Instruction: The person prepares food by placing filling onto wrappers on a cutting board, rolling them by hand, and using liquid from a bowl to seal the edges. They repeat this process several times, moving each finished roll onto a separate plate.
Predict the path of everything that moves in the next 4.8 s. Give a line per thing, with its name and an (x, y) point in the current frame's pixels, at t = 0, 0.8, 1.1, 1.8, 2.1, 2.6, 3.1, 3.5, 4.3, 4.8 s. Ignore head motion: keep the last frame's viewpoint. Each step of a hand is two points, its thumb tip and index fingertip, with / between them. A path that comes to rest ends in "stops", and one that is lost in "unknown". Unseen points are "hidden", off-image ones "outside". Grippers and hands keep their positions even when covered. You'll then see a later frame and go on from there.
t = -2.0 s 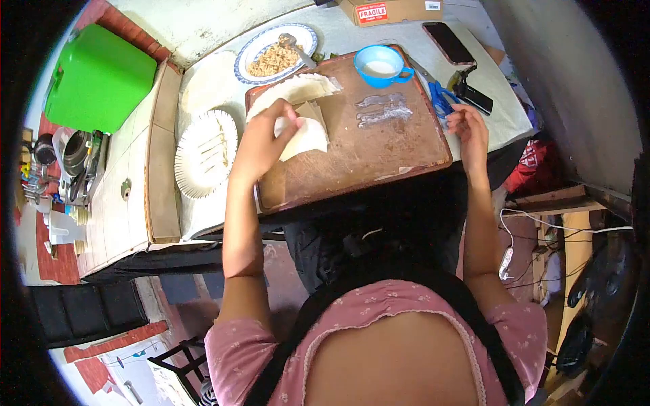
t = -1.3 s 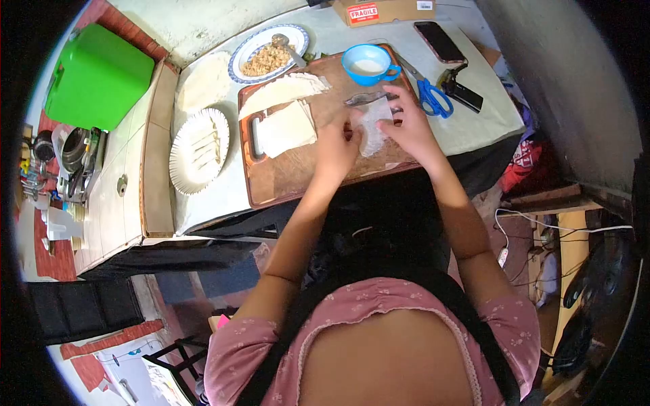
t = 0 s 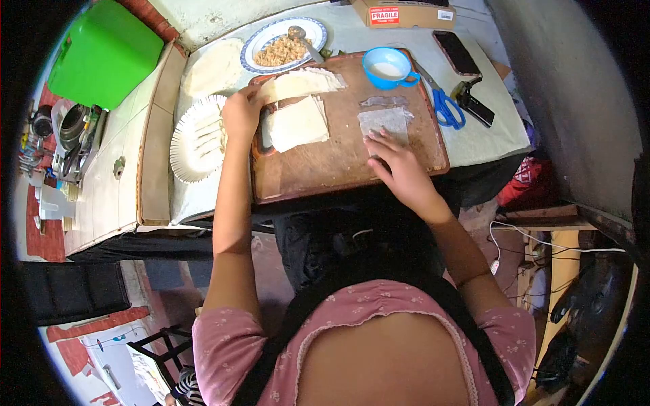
curved strip of wrapper: (295, 85) (370, 132) (386, 124) (387, 141) (379, 143) stops
portion of minced filling: hidden hidden hidden hidden hidden hidden hidden (265, 60) (270, 30) (384, 136)
left hand: (265, 98)/(255, 88) (370, 132)/(376, 127) (358, 121)/(358, 110) (369, 156)/(372, 144) (389, 173)/(387, 149) (389, 179)/(382, 154) (390, 178)/(385, 151) (388, 179)/(383, 153) (389, 181)/(385, 155) (387, 173)/(388, 151)
right hand: (371, 162)/(368, 141) (365, 141)/(364, 108) (411, 128)/(408, 118) (408, 136)/(410, 130) (374, 100)/(375, 90) (255, 57)/(249, 44) (261, 66)/(254, 62) (265, 63)/(260, 59) (267, 23)/(265, 24) (392, 137)/(381, 128)

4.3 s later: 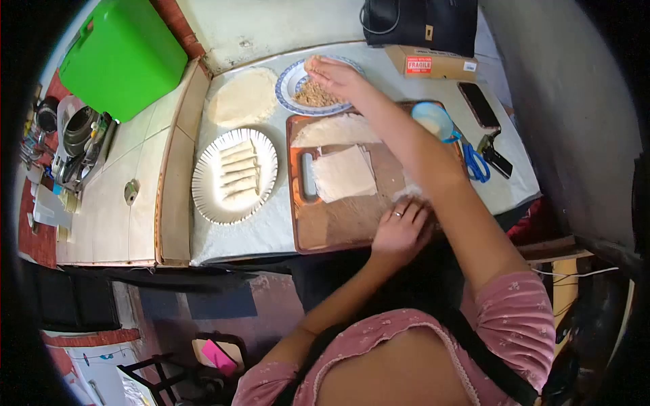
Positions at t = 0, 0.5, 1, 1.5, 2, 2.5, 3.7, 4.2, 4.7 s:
portion of minced filling: (313, 67) (426, 191) (427, 195) (429, 197) (429, 197) (429, 197) (429, 197) (423, 197) (429, 193)
left hand: (428, 233)/(427, 209) (428, 226)/(432, 207) (427, 227)/(422, 215) (427, 227)/(424, 214) (424, 228)/(423, 205) (423, 230)/(427, 209) (424, 224)/(424, 213) (423, 224)/(426, 214) (429, 201)/(427, 183)
right hand: (312, 59)/(307, 59) (434, 193)/(424, 183) (438, 200)/(424, 186) (420, 179)/(409, 162) (291, 98)/(286, 92) (299, 92)/(295, 89) (443, 193)/(436, 179) (425, 200)/(416, 194) (439, 195)/(436, 184)

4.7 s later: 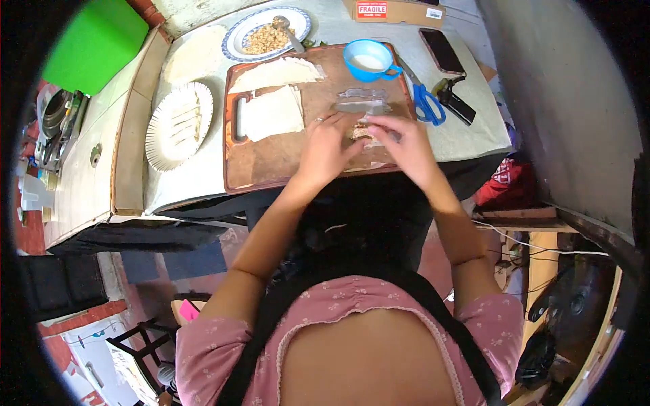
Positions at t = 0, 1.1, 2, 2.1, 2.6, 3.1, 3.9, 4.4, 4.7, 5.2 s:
left hand: (362, 138)/(359, 119) (352, 143)/(348, 125) (351, 147)/(348, 129) (351, 150)/(350, 130) (354, 148)/(350, 128) (347, 161)/(348, 146) (343, 136)/(340, 130) (341, 153)/(333, 137) (344, 160)/(335, 153) (337, 141)/(330, 136)
right hand: (371, 131)/(369, 119) (362, 138)/(362, 132) (379, 135)/(372, 119) (381, 135)/(375, 120) (373, 138)/(369, 121) (390, 149)/(387, 138) (387, 131)/(383, 109) (388, 129)/(381, 117) (387, 129)/(380, 119) (388, 132)/(382, 123)

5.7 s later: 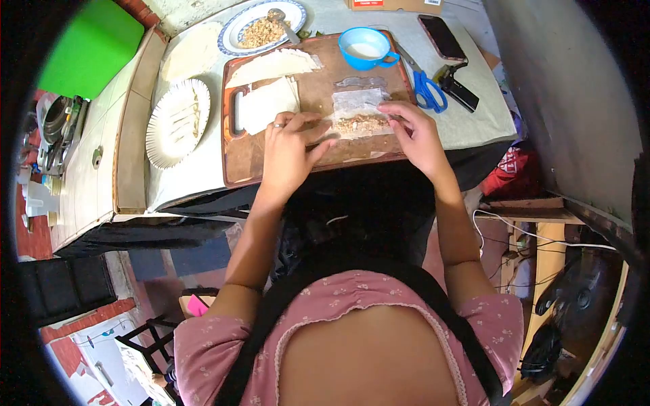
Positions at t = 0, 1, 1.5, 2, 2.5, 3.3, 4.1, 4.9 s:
left hand: (331, 144)/(325, 128) (309, 143)/(298, 136) (356, 137)/(352, 112) (357, 137)/(350, 108) (306, 141)/(294, 139) (317, 139)/(308, 126) (350, 126)/(336, 118) (352, 132)/(349, 123)
right hand: (392, 120)/(381, 108) (411, 124)/(412, 111) (369, 134)/(364, 112) (369, 135)/(364, 109) (409, 128)/(416, 120) (373, 129)/(380, 115) (371, 117)/(376, 110) (367, 136)/(363, 125)

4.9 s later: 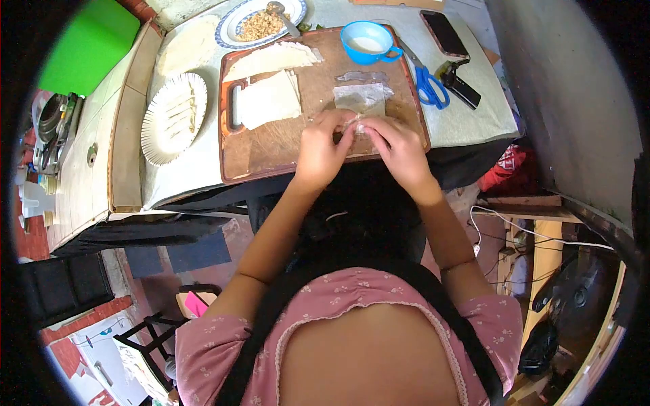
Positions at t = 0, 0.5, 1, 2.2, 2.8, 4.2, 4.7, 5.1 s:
curved strip of wrapper: (359, 126) (365, 123) (364, 122) (367, 125) (366, 124) (374, 119) hidden hidden
left hand: (354, 127)/(351, 119) (357, 131)/(354, 124) (354, 130)/(354, 125) (358, 144)/(357, 125) (362, 140)/(354, 127) (363, 129)/(359, 119) (359, 120)/(359, 110) (358, 131)/(357, 116)
right hand: (369, 132)/(365, 121) (374, 123)/(372, 112) (375, 126)/(374, 119) (388, 112)/(382, 94) (390, 127)/(374, 106) (377, 129)/(371, 108) (372, 120)/(369, 104) (374, 123)/(371, 113)

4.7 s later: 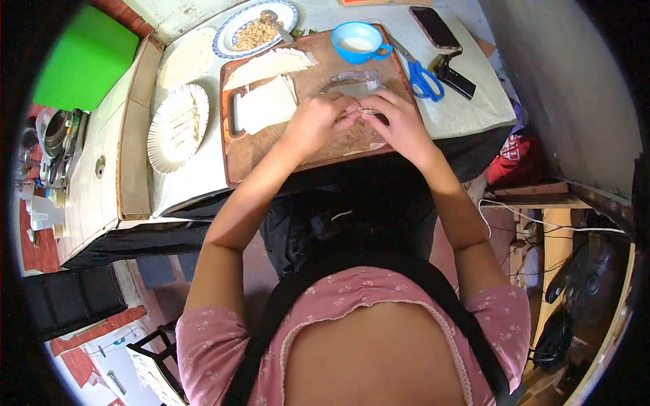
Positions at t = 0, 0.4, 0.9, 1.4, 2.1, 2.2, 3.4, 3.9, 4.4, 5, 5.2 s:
square spring roll wrapper: (355, 95) (358, 98) (357, 106) (357, 106) (357, 110) (358, 109) (357, 110) (355, 110) (354, 109) (361, 109) (359, 107)
left hand: (355, 118)/(354, 108) (355, 128)/(353, 114) (354, 127)/(353, 121) (352, 119)/(348, 115) (348, 112)/(342, 103) (348, 112)/(345, 103) (349, 115)/(346, 107) (347, 114)/(339, 97) (351, 127)/(349, 116) (352, 118)/(346, 109) (351, 114)/(343, 109)
right hand: (367, 117)/(364, 101) (370, 119)/(366, 110) (370, 125)/(368, 116) (367, 118)/(367, 114) (364, 109)/(367, 108) (365, 108)/(368, 106) (366, 112)/(365, 110) (372, 124)/(363, 114) (369, 120)/(364, 111) (374, 120)/(371, 108) (373, 119)/(372, 107)

